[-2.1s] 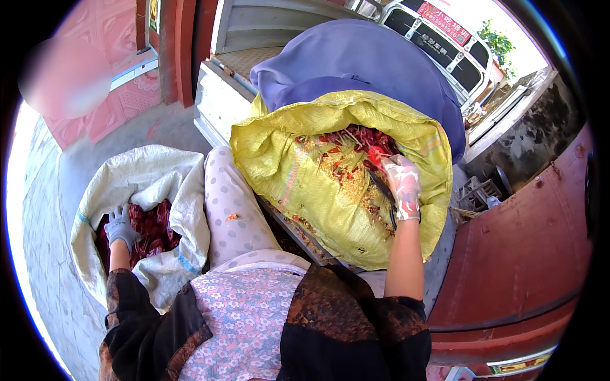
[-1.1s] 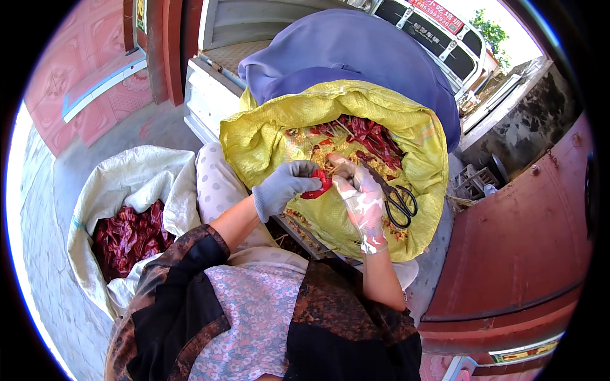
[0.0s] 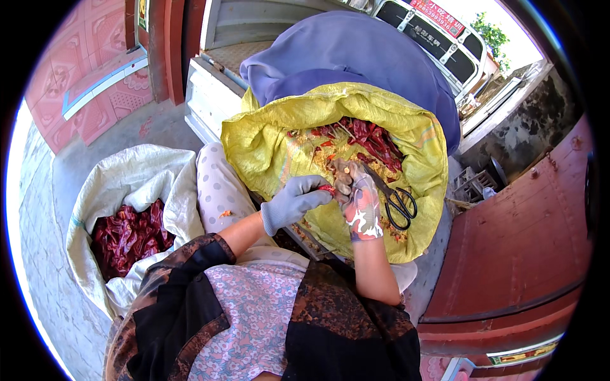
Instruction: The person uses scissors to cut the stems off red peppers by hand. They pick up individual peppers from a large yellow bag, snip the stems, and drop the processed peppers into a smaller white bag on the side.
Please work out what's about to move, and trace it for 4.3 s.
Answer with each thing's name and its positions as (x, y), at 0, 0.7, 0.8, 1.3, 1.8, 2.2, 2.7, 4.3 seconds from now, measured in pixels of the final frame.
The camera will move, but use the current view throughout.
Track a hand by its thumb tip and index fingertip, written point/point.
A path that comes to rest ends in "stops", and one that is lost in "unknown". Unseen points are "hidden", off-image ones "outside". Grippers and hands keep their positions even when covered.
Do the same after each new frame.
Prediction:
dried red pepper: (327, 190) (290, 167) (292, 168) (320, 162) (315, 167) (309, 170) hidden hidden
dried red pepper: hidden (343, 141) (339, 152) (331, 159) (324, 167) (325, 169) hidden hidden
left hand: (328, 195)/(330, 198) (304, 175)/(305, 176) (307, 173)/(311, 170) (330, 167)/(330, 149) (332, 173)/(331, 176) (329, 176)/(328, 183) (302, 179)/(303, 189) (301, 165)/(304, 163)
right hand: (346, 168)/(339, 168) (357, 144)/(357, 149) (359, 158)/(358, 160) (336, 158)/(335, 161) (332, 167)/(331, 157) (342, 160)/(335, 159) (345, 159)/(342, 149) (328, 158)/(327, 156)

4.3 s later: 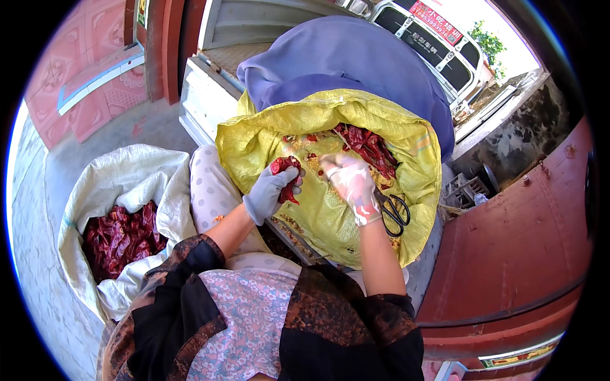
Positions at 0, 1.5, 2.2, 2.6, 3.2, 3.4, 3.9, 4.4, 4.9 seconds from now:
bunch of dried red peppers: (286, 174) (308, 186) (313, 194) (317, 196) (313, 196) (305, 190) (298, 184) (326, 172) (336, 176)
left hand: (296, 170)/(299, 169) (324, 192)/(328, 184) (326, 203)/(314, 208) (326, 203)/(318, 209) (321, 201)/(313, 206) (314, 192)/(311, 198) (306, 186)/(314, 190) (341, 177)/(339, 175) (342, 167)/(350, 176)
right hand: (323, 164)/(321, 162) (326, 197)/(330, 194) (335, 188)/(332, 187) (344, 186)/(335, 184) (358, 177)/(357, 171) (345, 162)/(352, 159) (354, 153)/(359, 149) (348, 184)/(361, 175) (353, 175)/(356, 171)

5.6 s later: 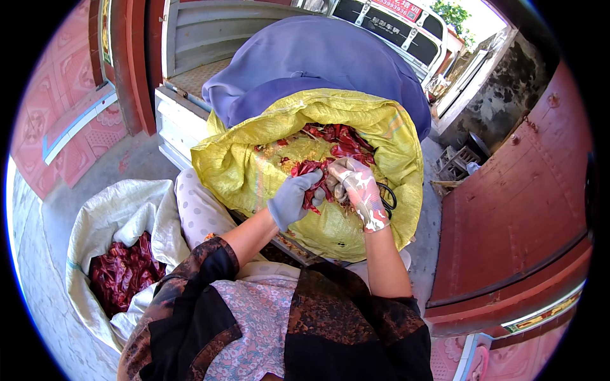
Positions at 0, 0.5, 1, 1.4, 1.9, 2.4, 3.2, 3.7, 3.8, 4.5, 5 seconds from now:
black-handled scissors: (385, 196) (365, 189) (374, 188) (342, 192) (343, 197) (340, 199) (360, 195) (341, 197) (338, 199) (360, 193) (357, 189)
bunch of dried red peppers: (311, 176) (305, 178) (301, 176) (300, 177) (299, 177) (298, 183) (300, 186) (296, 186) (296, 185) (297, 185) (273, 176)
left hand: (319, 169)/(327, 174) (310, 168)/(314, 172) (307, 167)/(311, 172) (310, 172)/(317, 175) (313, 174)/(317, 178) (307, 180)/(308, 186) (303, 176)/(302, 189) (303, 179)/(303, 183) (303, 180)/(302, 183) (297, 173)/(302, 183) (272, 164)/(281, 168)
right hand: (330, 167)/(332, 170) (369, 194)/(374, 180) (381, 204)/(382, 191) (333, 217)/(361, 187) (329, 220)/(358, 203) (326, 224)/(356, 206) (350, 207)/(371, 206) (332, 221)/(360, 204) (330, 223)/(359, 207) (352, 206)/(373, 204) (360, 190)/(367, 184)

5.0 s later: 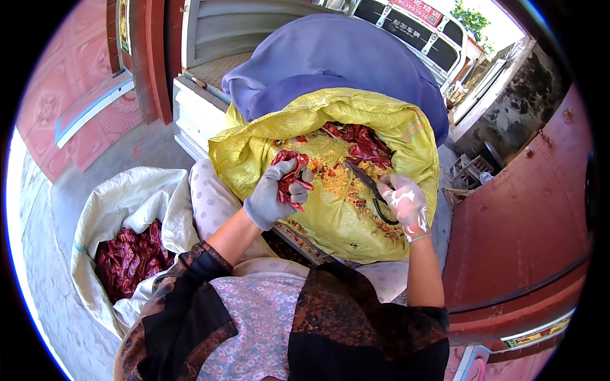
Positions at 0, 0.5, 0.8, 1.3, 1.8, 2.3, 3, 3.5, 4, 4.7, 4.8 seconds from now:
bunch of dried red peppers: (290, 171) (307, 173) (305, 170) (306, 175) (308, 175) (294, 170) (126, 241) hidden hidden hidden hidden
dried red pepper: hidden hidden hidden hidden hidden hidden (365, 147) (369, 147) (325, 176) (317, 173) (314, 172)
left hand: (290, 160)/(299, 164) (308, 160)/(331, 170) (309, 160)/(337, 168) (319, 174)/(326, 174) (322, 181)/(321, 178) (303, 171)/(304, 172) (124, 256)/(115, 240) (135, 242)/(120, 219) (322, 178)/(334, 181) (316, 182)/(324, 175) (314, 180)/(322, 172)
right hand: (375, 191)/(382, 185) (332, 187)/(336, 181) (335, 192)/(343, 184) (327, 186)/(332, 184) (330, 177)/(333, 167) (345, 169)/(338, 165) (377, 164)/(374, 150) (376, 161)/(379, 153) (322, 204)/(328, 190) (393, 202)/(396, 193) (390, 205)/(395, 199)

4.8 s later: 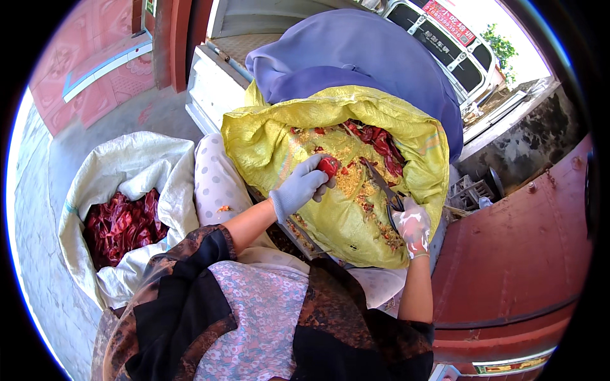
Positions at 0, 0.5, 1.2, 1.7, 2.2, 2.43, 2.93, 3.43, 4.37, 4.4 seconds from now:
black-handled scissors: (391, 197) (367, 243) (364, 239) (365, 233) (354, 227) (362, 226) (400, 227) (404, 211) (425, 216) (425, 216)
dried red pepper: (328, 167) (331, 180) (330, 189) (333, 184) (340, 180) (352, 187) (334, 184) (311, 181) (337, 175) (338, 175)
small dark red pepper: (368, 162) (368, 162) (368, 162) (368, 162) (368, 162) (368, 162) (368, 162) (368, 162) (365, 183) (364, 184)
left hand: (327, 175)/(336, 168) (331, 180)/(339, 178) (330, 188)/(337, 185) (333, 181)/(340, 182) (338, 175)/(344, 177) (346, 183)/(350, 187) (332, 179)/(338, 185) (320, 193)/(324, 184) (352, 186)/(350, 182) (352, 186)/(351, 182)
right hand: (394, 213)/(400, 208) (377, 258)/(339, 262) (385, 239)/(346, 250) (389, 241)/(346, 254) (373, 240)/(339, 258) (381, 238)/(352, 255) (383, 243)/(402, 242) (403, 221)/(414, 223) (375, 181)/(373, 168) (374, 182)/(373, 169)

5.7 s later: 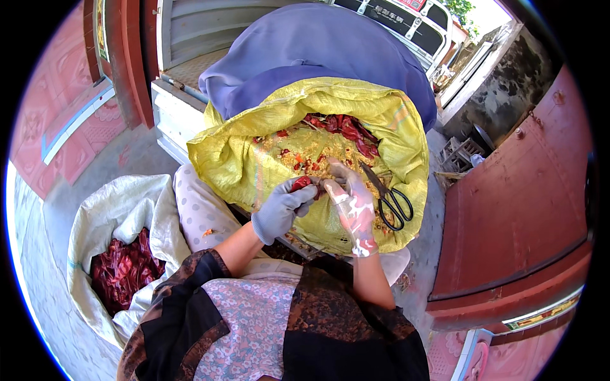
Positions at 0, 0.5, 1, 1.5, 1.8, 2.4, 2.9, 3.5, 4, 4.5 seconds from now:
dried red pepper: (301, 184) (303, 187) (304, 192) (291, 185) (283, 183) (291, 184) (297, 178) (298, 175) (300, 181) (303, 188)
small dark red pepper: (317, 190) (307, 203) (316, 193) (304, 184) hidden hidden hidden hidden hidden hidden
long dried red pepper: hidden hidden hidden hidden hidden (359, 143) (369, 143) (320, 195) (306, 207) (303, 217)
left hand: (314, 189)/(320, 188) (313, 186)/(318, 197) (319, 199)/(318, 207) (308, 190)/(313, 193) (300, 191)/(303, 189) (308, 189)/(311, 190) (309, 182)/(316, 185) (309, 176)/(321, 182) (317, 191)/(321, 195) (323, 201)/(323, 204)
right hand: (328, 181)/(332, 171) (320, 184)/(319, 173) (324, 180)/(321, 184) (342, 175)/(336, 163) (332, 129)/(346, 114) (361, 147)/(360, 128) (375, 136)/(375, 134) (326, 208)/(315, 180) (337, 191)/(340, 173) (323, 188)/(322, 180)

